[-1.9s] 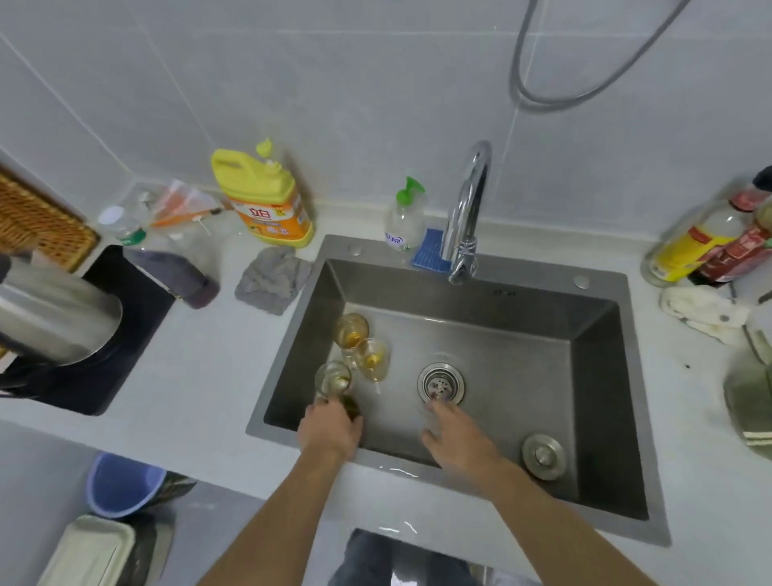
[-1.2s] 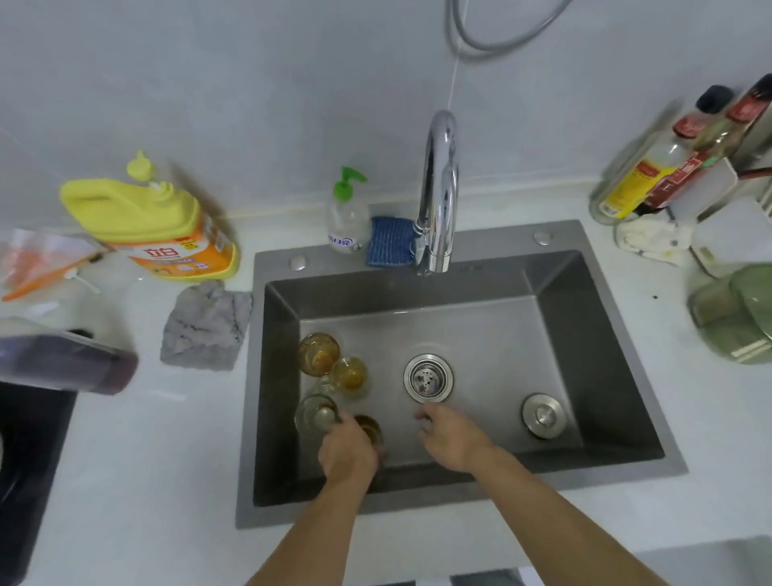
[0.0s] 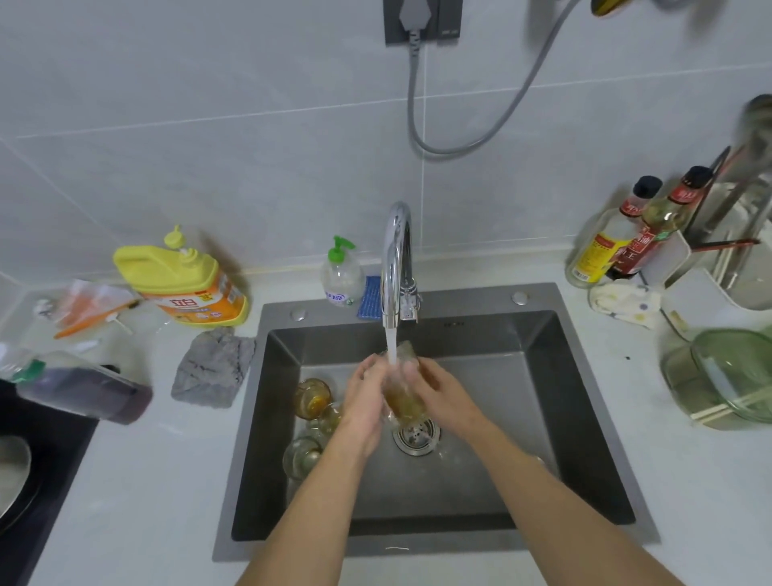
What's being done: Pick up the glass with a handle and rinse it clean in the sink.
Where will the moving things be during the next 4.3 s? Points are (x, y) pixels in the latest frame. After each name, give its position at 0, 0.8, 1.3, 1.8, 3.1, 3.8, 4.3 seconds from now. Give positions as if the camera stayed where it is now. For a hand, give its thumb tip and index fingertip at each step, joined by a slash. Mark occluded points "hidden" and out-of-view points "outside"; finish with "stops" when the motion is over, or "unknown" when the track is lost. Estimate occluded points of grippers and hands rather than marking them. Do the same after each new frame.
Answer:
clear glass mug with handle: (403, 389) (385, 362) (389, 355) (391, 365) (394, 375) stops
left hand: (395, 362)/(394, 362) (399, 349)/(385, 358) (369, 346)/(391, 351) (404, 358)/(411, 366) (420, 385)/(392, 356) (398, 361)/(390, 371) (398, 362)/(395, 378)
right hand: (402, 363)/(399, 367) (409, 350)/(398, 357) (404, 351)/(394, 345) (406, 356)/(417, 354) (418, 375)/(414, 360) (406, 341)/(404, 369) (392, 360)/(393, 364)

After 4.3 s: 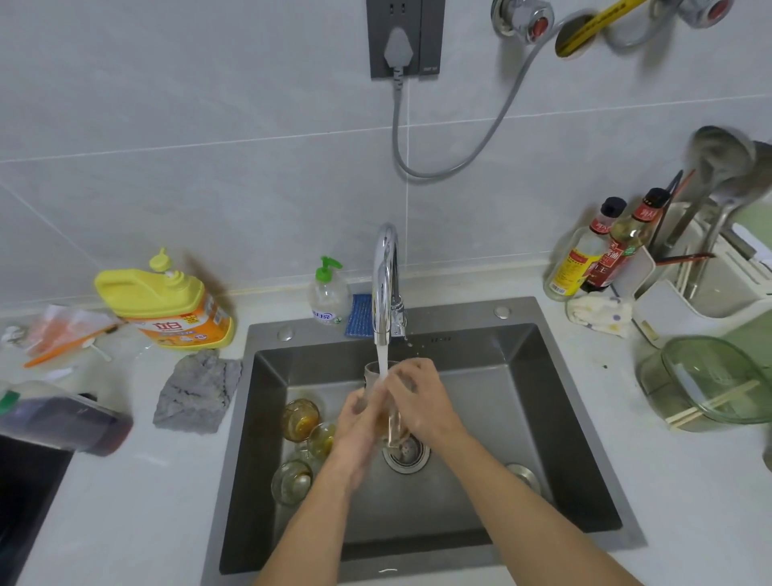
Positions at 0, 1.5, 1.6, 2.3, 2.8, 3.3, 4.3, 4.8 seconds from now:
clear glass mug with handle: (386, 396) (389, 393) (388, 397) (375, 403) (380, 406) (376, 401) (360, 399) (378, 398)
left hand: (389, 379)/(385, 395) (381, 381)/(405, 392) (377, 378)/(403, 394) (359, 380)/(381, 396) (366, 383)/(384, 404) (360, 375)/(384, 389) (334, 384)/(372, 391) (356, 393)/(386, 412)
right hand: (383, 377)/(384, 381) (381, 418)/(378, 429) (379, 424)/(390, 435) (363, 415)/(365, 429) (368, 414)/(383, 432) (364, 380)/(368, 416) (378, 391)/(371, 403) (361, 417)/(384, 358)

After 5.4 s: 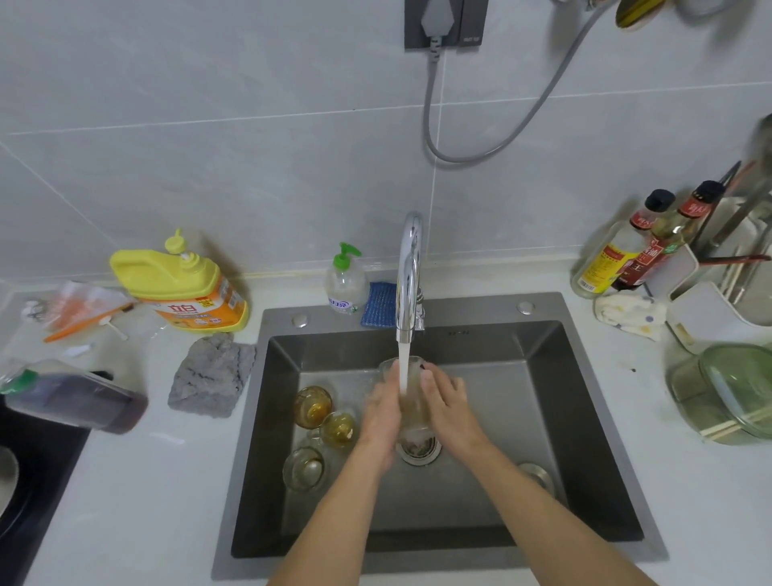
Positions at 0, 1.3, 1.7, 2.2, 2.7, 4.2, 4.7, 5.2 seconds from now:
clear glass mug with handle: (408, 396) (389, 400) (397, 394) (400, 405) (408, 416) (408, 414) (401, 403) (391, 381)
left hand: (403, 360)/(416, 380) (360, 391)/(387, 394) (372, 375)/(408, 391) (376, 395)/(403, 409) (378, 372)/(400, 383) (386, 392)/(415, 407) (382, 369)/(414, 386) (409, 386)/(410, 404)
right hand: (425, 370)/(417, 364) (404, 370)/(417, 394) (401, 383)/(405, 398) (379, 384)/(402, 378) (423, 370)/(423, 387) (451, 352)/(404, 382) (405, 365)/(413, 349) (403, 376)/(398, 370)

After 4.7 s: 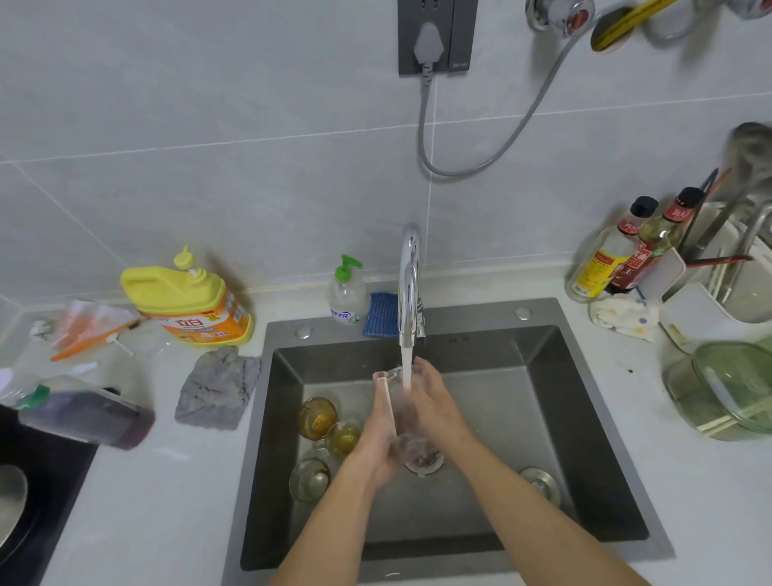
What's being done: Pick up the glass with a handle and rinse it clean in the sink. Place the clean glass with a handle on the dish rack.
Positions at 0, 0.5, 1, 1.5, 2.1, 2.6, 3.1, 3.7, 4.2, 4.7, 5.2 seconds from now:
clear glass mug with handle: (404, 408) (395, 387) (406, 405) (400, 397) (407, 403) (402, 424) (415, 419) (458, 400) (512, 440) outside hidden
left hand: (385, 376)/(416, 392) (412, 393)/(414, 410) (398, 369)/(422, 387) (435, 416)/(398, 376) (435, 410)/(409, 384) (433, 404)/(400, 409) (408, 392)/(429, 421) (485, 379)/(420, 355) (539, 457)/(515, 388) outside unknown
right hand: (408, 371)/(414, 355) (405, 381)/(400, 376) (426, 368)/(403, 369) (415, 374)/(402, 372) (414, 355)/(403, 364) (409, 336)/(409, 327) (406, 356)/(405, 360) (492, 380)/(482, 385) (542, 441)/(549, 423) outside unknown

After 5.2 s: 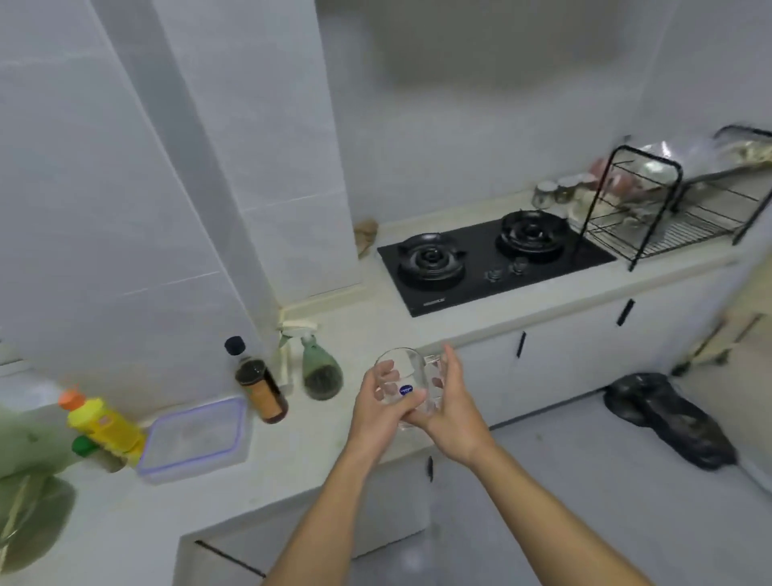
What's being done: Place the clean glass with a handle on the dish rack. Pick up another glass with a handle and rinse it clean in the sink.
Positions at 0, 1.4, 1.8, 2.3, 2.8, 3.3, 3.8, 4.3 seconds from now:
clear glass mug with handle: (404, 382) (738, 248) (733, 226) (716, 214) (705, 207) (688, 209) (697, 208) (697, 208)
left hand: (428, 395)/(397, 366) (763, 250)/(725, 239) (750, 218)/(711, 223) (729, 200)/(701, 222) (698, 215)/(701, 221) (696, 215)/(694, 217) (704, 216)/(693, 206) (683, 253)/(658, 245)
right hand: (394, 411)/(441, 340) (740, 255)/outside (726, 254)/(745, 219) (726, 226)/(727, 233) (720, 207)/(710, 221) (698, 211)/(687, 224) (716, 209)/(715, 208) (689, 250)/(668, 242)

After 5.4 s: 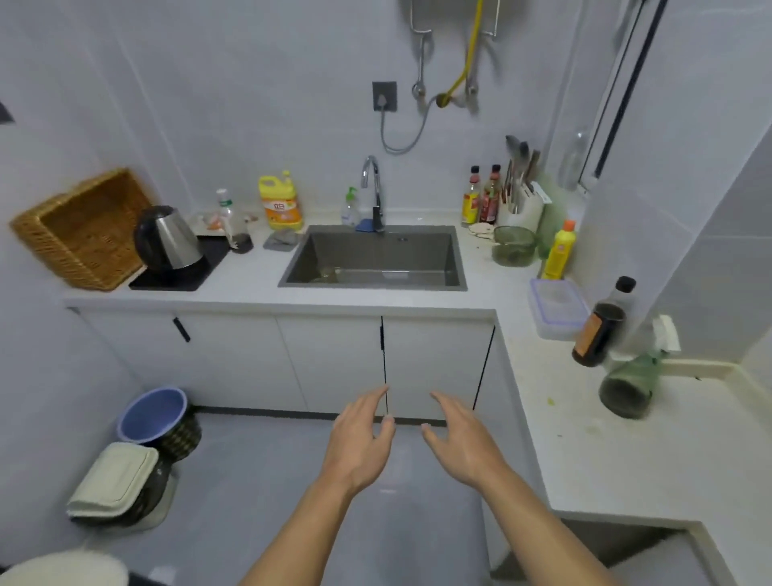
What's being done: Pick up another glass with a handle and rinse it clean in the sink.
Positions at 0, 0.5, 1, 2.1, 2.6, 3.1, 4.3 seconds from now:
clear glass mug with handle: hidden (337, 282) (337, 282) (339, 276) (351, 268) (356, 242) (364, 230)
chrome faucet lever: (379, 227) (379, 227) (379, 227) (379, 227) (379, 227) (377, 216) (374, 204)
left hand: (387, 412)/(385, 380) (348, 305)/(343, 290) (343, 262)/(342, 255) (338, 277)/(341, 260) (354, 267)/(353, 256) (359, 235)/(353, 231) (371, 210)/(369, 223)
right hand: (425, 420)/(433, 388) (376, 317)/(383, 299) (363, 270)/(367, 260) (350, 277)/(354, 275) (365, 259)/(372, 254) (373, 219)/(373, 209) (375, 217)/(366, 228)

